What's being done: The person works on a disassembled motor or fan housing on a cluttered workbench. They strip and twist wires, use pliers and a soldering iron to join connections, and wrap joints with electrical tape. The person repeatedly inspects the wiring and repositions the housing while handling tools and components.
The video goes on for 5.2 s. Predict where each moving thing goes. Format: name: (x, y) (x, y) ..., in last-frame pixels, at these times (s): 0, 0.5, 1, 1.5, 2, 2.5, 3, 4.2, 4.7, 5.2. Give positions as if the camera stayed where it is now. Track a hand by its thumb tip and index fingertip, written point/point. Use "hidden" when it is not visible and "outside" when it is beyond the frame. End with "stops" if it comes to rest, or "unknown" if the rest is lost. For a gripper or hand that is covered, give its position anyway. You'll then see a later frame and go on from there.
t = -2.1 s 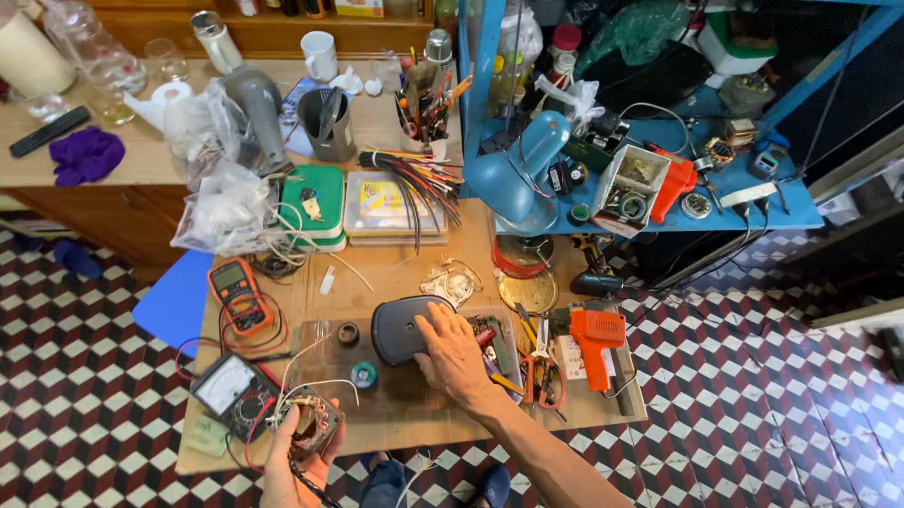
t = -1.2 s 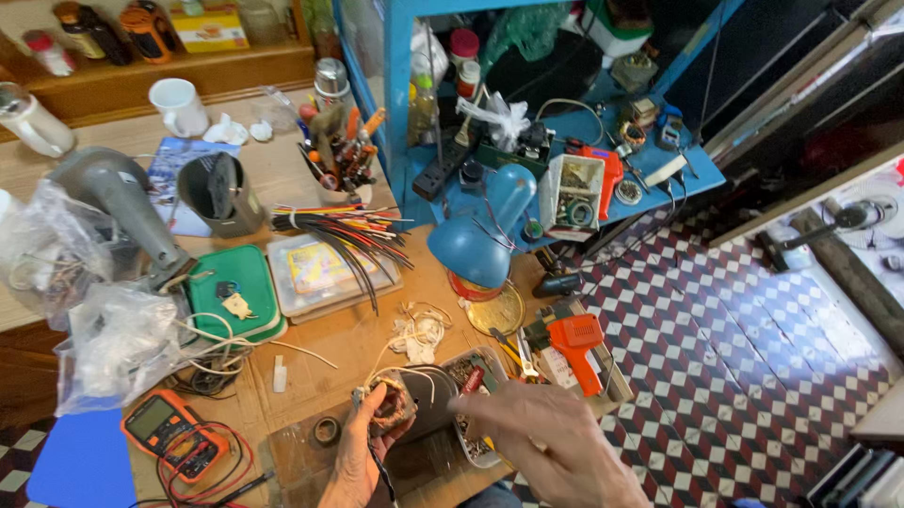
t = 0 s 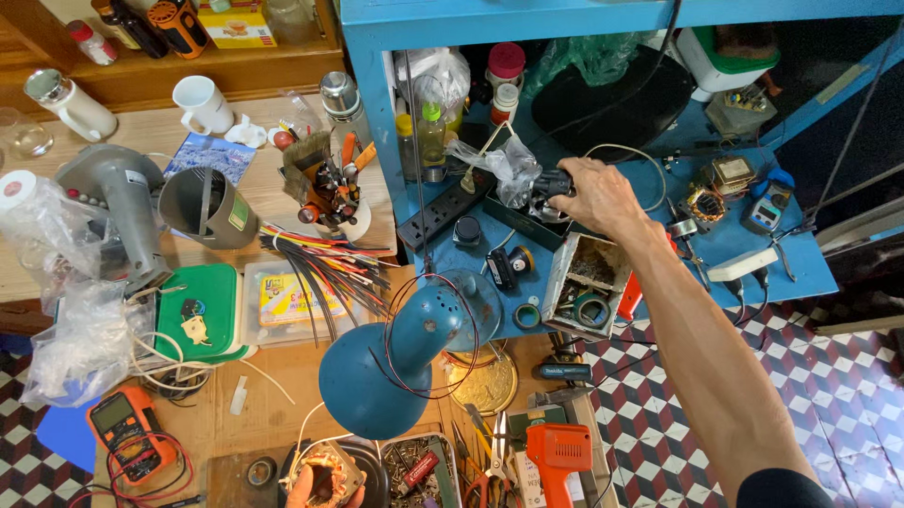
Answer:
copper-wound motor stator: (325, 477) (316, 476) (285, 493) outside outside outside outside outside outside outside
metal motor end housing with gearbox: (554, 190) (650, 241) (512, 447) (377, 501) (362, 502) outside outside (351, 504) (352, 489) (348, 489)
left hand: (318, 468)/(331, 458) (299, 461)/(315, 448) (267, 500)/(278, 479) outside/(257, 497) outside outside outside outside outside outside
right hand: (553, 203)/(561, 166) (691, 244)/(660, 242) (521, 477)/(525, 440) outside/(387, 498) outside/(357, 506) outside outside outside outside/(312, 504) outside/(285, 492)

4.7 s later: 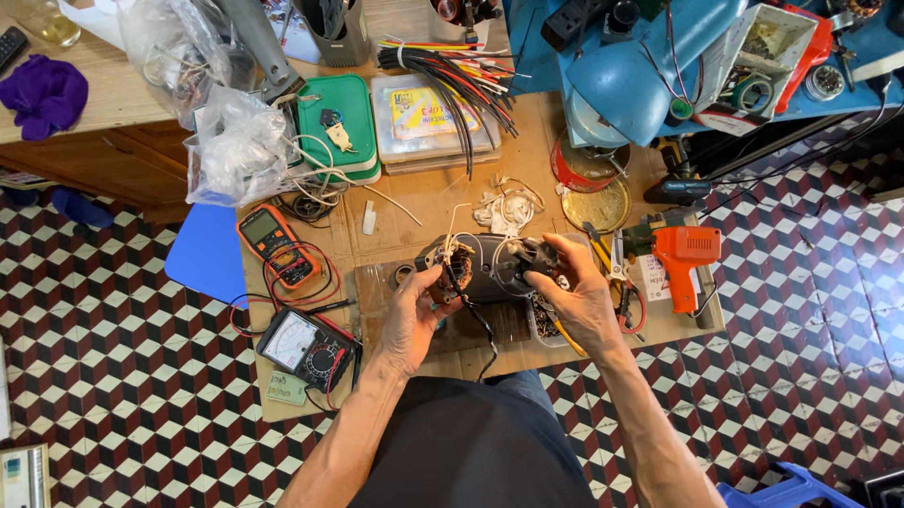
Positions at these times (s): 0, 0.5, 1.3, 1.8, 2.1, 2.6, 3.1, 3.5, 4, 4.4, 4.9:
copper-wound motor stator: (448, 274) (434, 276) (436, 268) (449, 249) (448, 237) (442, 244) (409, 259) (383, 279) (377, 322) (383, 318) (392, 298)
metal motor end housing with gearbox: (525, 264) (509, 272) (504, 262) (532, 259) (540, 261) (530, 244) (499, 263) stops
grey motor cable: (490, 363) (480, 363) (477, 355) (493, 353) (496, 346) (488, 352) (487, 353) (474, 348) (525, 382) (511, 384) (512, 376)
left hand: (429, 271)/(441, 265) (415, 274)/(427, 270) (422, 261)/(434, 261) (441, 253)/(450, 244) (448, 241)/(455, 234) (449, 258)/(450, 248) (407, 270)/(408, 261) (371, 287)/(381, 279) (377, 326)/(382, 327) (388, 318)/(392, 320) (381, 326)/(377, 324)
right hand: (530, 280)/(542, 237) (522, 286)/(509, 235) (510, 274)/(526, 238) (547, 272)/(562, 240) (558, 279)/(572, 246) (548, 257)/(566, 226) (500, 280)/(516, 236) (467, 364)/(462, 356) (589, 405)/(590, 407) (573, 418)/(575, 417) (573, 421)/(568, 385)

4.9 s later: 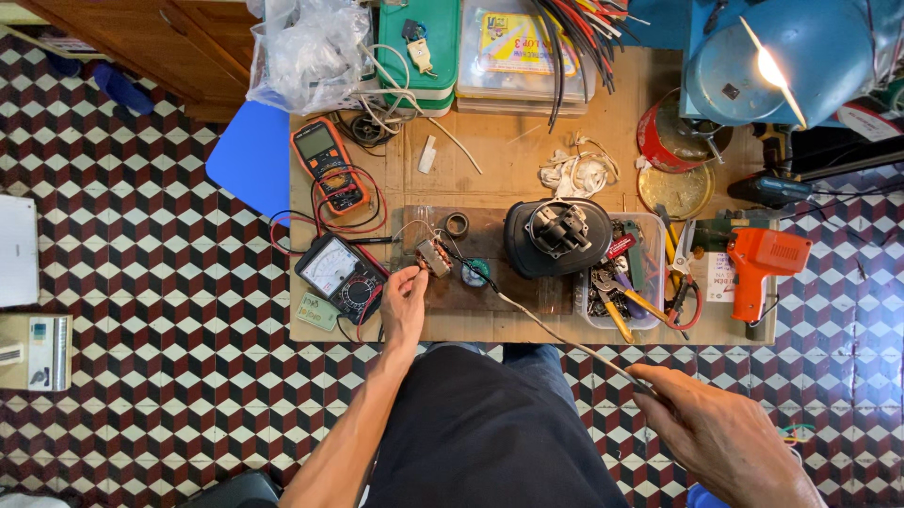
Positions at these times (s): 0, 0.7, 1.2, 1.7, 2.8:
grey motor cable: (572, 346) (633, 349) (665, 324) (718, 298) (716, 263)
left hand: (428, 270)/(421, 267) (624, 355)/(614, 344) (614, 319)/(608, 313) (632, 302)/(625, 298) (664, 219)/(659, 230)
right hand: (636, 403)/(632, 365) (643, 358)/(664, 374) (738, 347)/(725, 337) (842, 293)/(811, 294) (810, 245)/(770, 278)

